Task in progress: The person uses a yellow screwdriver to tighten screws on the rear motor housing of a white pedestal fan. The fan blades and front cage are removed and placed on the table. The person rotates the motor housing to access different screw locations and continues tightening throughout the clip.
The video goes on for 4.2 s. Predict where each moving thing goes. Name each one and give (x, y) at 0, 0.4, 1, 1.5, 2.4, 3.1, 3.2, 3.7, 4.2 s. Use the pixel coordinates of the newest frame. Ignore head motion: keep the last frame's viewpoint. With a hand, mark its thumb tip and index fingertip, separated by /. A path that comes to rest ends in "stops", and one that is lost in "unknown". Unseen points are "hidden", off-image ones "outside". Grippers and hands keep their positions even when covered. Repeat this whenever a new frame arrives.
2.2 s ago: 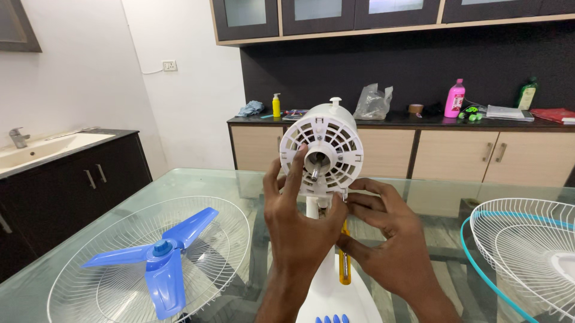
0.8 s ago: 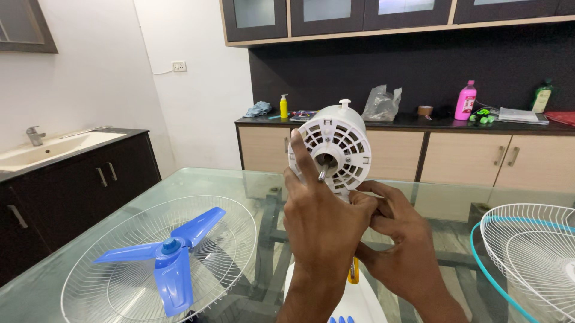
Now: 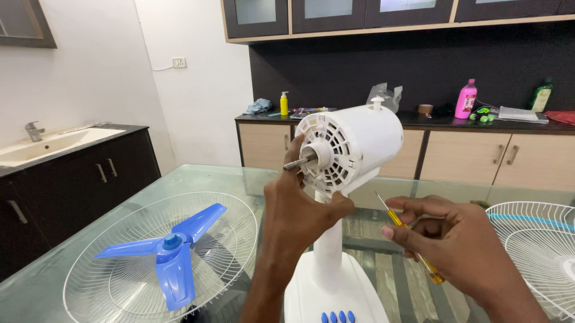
yellow screwdriver: (406, 233) (397, 212) (383, 199) (380, 188) (376, 185) (371, 185) (370, 187) (368, 189) (382, 188)
left hand: (337, 200)/(302, 138) (333, 199)/(304, 145) (332, 205)/(321, 164) (332, 202)/(319, 162) (329, 199)/(315, 161) (327, 198)/(314, 161) (327, 199)/(314, 161) (327, 199)/(312, 160) (319, 190)/(303, 150)
right hand: (384, 234)/(388, 212) (389, 223)/(392, 205) (400, 206)/(392, 195) (391, 193)/(385, 182) (389, 188)/(383, 181) (383, 188)/(377, 180) (377, 191)/(373, 184) (379, 193)/(373, 185) (399, 198)/(388, 185)

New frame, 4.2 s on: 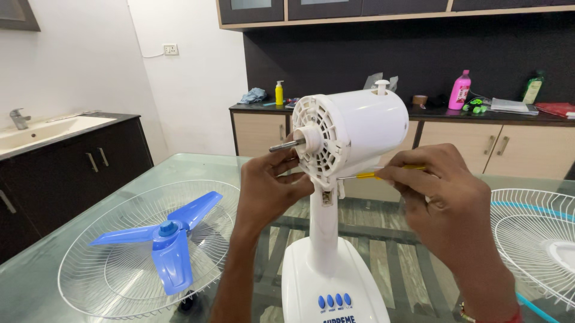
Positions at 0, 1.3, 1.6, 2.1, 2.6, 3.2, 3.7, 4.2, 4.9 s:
yellow screwdriver: (377, 174) (387, 170) (404, 169) (408, 164) (396, 163) (412, 156) (420, 179) (389, 196) (361, 205)
white fan body with motor housing: (349, 134) (349, 133) (349, 133) (339, 134) (333, 137) (331, 136) (327, 135) stops
left hand: (314, 177)/(298, 136) (343, 185)/(297, 129) (359, 178)/(279, 109) (341, 180)/(294, 106) (334, 186)/(295, 110) (344, 168)/(290, 101) (346, 158)/(317, 108) (349, 155)/(320, 116) (342, 151)/(325, 116)
right hand: (394, 184)/(384, 171) (399, 175)/(392, 163) (412, 165)/(415, 151) (423, 161)/(450, 128) (428, 153)/(431, 132) (422, 155)/(468, 132) (406, 178)/(456, 169) (364, 199)/(403, 196) (336, 207)/(359, 201)

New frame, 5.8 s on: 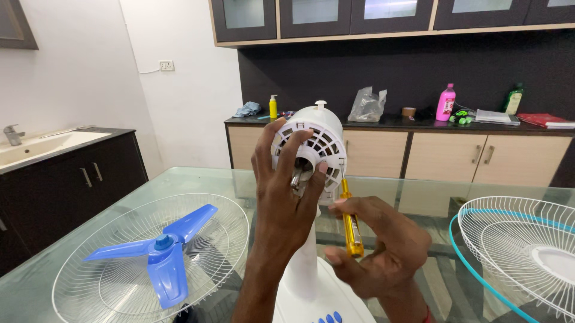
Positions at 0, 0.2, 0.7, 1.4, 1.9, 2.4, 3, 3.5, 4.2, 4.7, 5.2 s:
yellow screwdriver: (349, 214) (339, 213) (349, 200) (350, 226) (345, 223) (348, 218) (348, 209) (343, 201) (354, 205) (343, 217) (340, 215)
right hand: (325, 245)/(342, 197) (321, 247)/(337, 210) (341, 217)/(340, 208) (348, 207)/(341, 194) (341, 204)/(336, 195) (338, 199)/(336, 191) (363, 182)/(342, 183) (364, 189)/(341, 188) (372, 189)/(348, 191) (340, 210)/(338, 203) (341, 205)/(333, 198)

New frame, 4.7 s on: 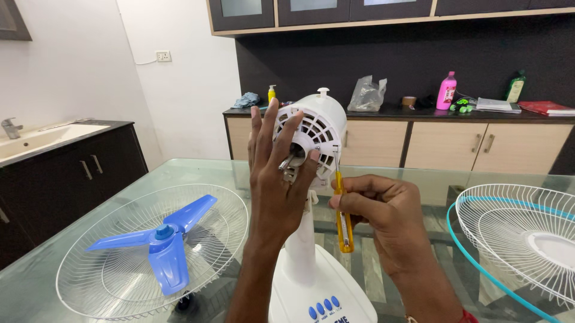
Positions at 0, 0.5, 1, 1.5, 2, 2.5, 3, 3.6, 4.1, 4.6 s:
yellow screwdriver: (341, 206) (338, 204) (327, 201) (330, 208) (321, 229) (317, 226) (317, 226) (319, 227) (326, 206) (333, 204)
left hand: (316, 152)/(299, 114) (318, 152)/(300, 124) (314, 155)/(305, 137) (327, 162)/(305, 140) (319, 164)/(282, 118) (323, 155)/(288, 106) (327, 155)/(285, 102) (328, 158)/(283, 104) (320, 160)/(286, 100) (319, 163)/(286, 105)
right hand: (338, 199)/(336, 192) (339, 193)/(331, 187) (322, 202)/(325, 189) (327, 207)/(332, 187) (325, 213)/(324, 187) (321, 212)/(321, 186) (321, 211)/(321, 187) (322, 210)/(321, 183) (324, 208)/(328, 188) (328, 205)/(331, 187)

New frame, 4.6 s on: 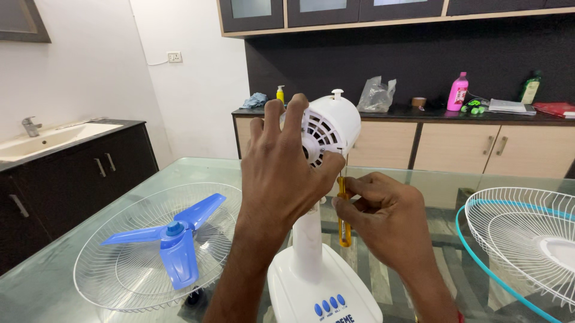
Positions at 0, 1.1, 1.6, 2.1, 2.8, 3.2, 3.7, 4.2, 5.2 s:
yellow screwdriver: (343, 203) (343, 200) (342, 200) (340, 201) (339, 199) (339, 199) (337, 201) (367, 203) (381, 157)
white fan body with motor housing: (321, 135) (322, 136) (323, 135) (326, 133) (324, 134) (325, 135) (328, 134) (328, 136) (334, 141)
left hand: (330, 162)/(298, 104) (337, 161)/(299, 102) (339, 161)/(298, 98) (340, 163)/(297, 103) (334, 168)/(298, 101) (335, 162)/(299, 100) (340, 162)/(301, 102) (335, 166)/(299, 105) (318, 170)/(296, 105)
right hand: (338, 204)/(341, 185) (340, 209)/(341, 184) (338, 209)/(338, 184) (336, 206)/(336, 186) (334, 206)/(335, 185) (334, 207)/(336, 184) (332, 211)/(335, 185) (356, 201)/(359, 190) (380, 169)/(369, 152)

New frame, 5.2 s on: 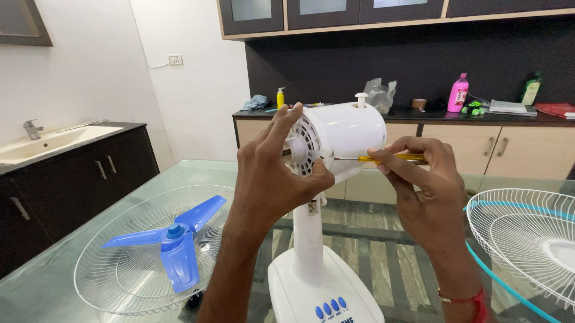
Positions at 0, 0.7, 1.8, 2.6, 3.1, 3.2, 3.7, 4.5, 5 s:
yellow screwdriver: (381, 158) (370, 149) (369, 150) (373, 151) (380, 151) (377, 152) (369, 153) (374, 155) (381, 156)
right hand: (380, 169)/(369, 153) (368, 155)/(362, 141) (380, 153)/(375, 149) (377, 155)/(377, 145) (402, 156)/(394, 150) (395, 155)/(388, 147) (381, 154)/(374, 149) (391, 157)/(384, 152) (395, 159)/(390, 150)

